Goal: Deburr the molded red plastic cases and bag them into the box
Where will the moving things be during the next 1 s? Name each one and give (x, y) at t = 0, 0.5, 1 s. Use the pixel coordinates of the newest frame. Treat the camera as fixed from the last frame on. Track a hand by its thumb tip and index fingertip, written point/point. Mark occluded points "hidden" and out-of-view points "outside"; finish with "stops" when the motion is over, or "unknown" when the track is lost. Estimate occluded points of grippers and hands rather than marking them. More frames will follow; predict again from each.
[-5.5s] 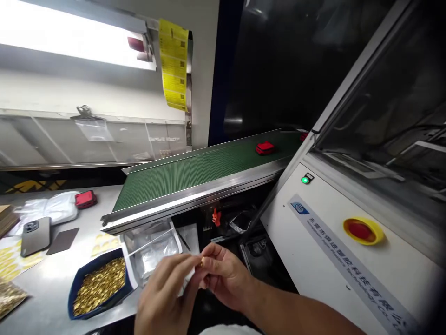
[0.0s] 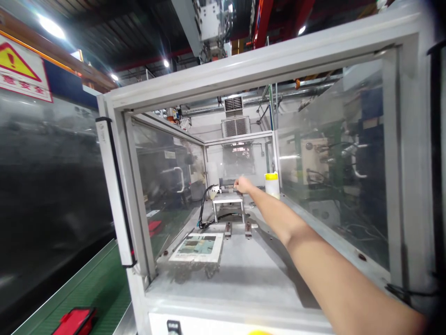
right hand: (231, 185)/(235, 187) (233, 175)/(235, 179) outside

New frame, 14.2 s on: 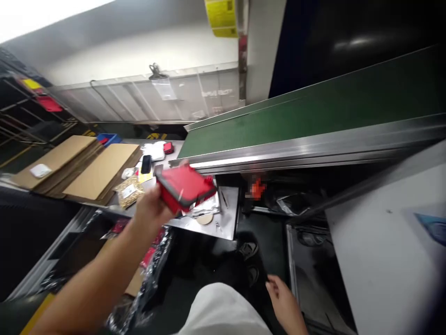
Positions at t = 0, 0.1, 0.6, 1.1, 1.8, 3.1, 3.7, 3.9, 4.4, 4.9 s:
red plastic case with black trim: hidden (165, 227) (113, 279) (61, 265) (49, 281) outside (22, 286) (13, 293) (19, 294) (15, 311)
flat wooden deburring tool: (203, 219) (203, 219) (203, 219) (194, 221) (48, 271) (21, 267) (55, 248) (37, 246) (31, 249) outside
right hand: (265, 279)/(263, 278) (240, 258)/(237, 256) (200, 235)/(196, 226) (189, 226)/(192, 224) (46, 275)/(37, 275) (40, 270)/(49, 261) (56, 254)/(99, 236) (43, 252)/(91, 231) (52, 247)/(97, 233) (42, 248)/(66, 254)

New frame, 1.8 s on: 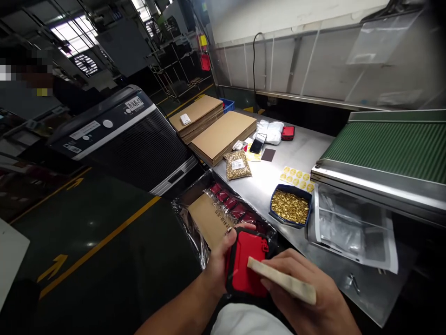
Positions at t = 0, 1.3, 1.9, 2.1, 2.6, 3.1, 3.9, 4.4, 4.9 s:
red plastic case with black trim: (247, 264) (215, 259) (245, 267) (248, 278) (252, 284) (253, 306) (247, 263) (256, 262) (276, 274)
flat wooden deburring tool: (282, 280) (286, 273) (288, 250) (288, 244) (296, 251) (276, 241) (256, 259) (319, 255) (323, 255)
left hand: (233, 227)/(251, 227) (193, 227)/(216, 225) (216, 286)/(220, 224) (236, 323)/(223, 236) outside/(223, 244) (233, 243)/(270, 265) (233, 228)/(261, 236) (240, 244)/(259, 244) (266, 255)/(277, 255)
right hand: (275, 280)/(265, 271) (263, 263)/(263, 252) (274, 252)/(281, 235) (276, 249)/(284, 230) (286, 250)/(288, 235) (276, 243)/(270, 249) (265, 266)/(265, 260) (312, 253)/(312, 259) unknown

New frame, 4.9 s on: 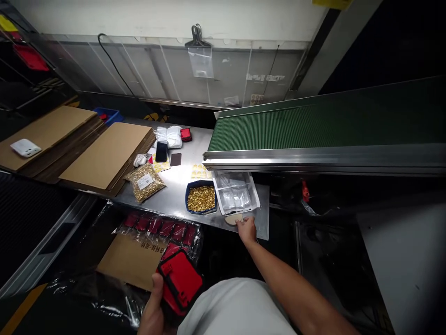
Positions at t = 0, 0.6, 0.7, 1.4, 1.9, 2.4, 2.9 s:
red plastic case with black trim: (180, 280) (146, 290) (140, 299) outside outside (133, 328) outside
metal nail clipper: (250, 228) (251, 228) (242, 229) (188, 293) (192, 291) (225, 269) (207, 269)
left hand: (165, 272)/(182, 259) (136, 317)/(127, 268) (139, 331)/(114, 279) outside outside outside/(106, 291) outside/(170, 278)

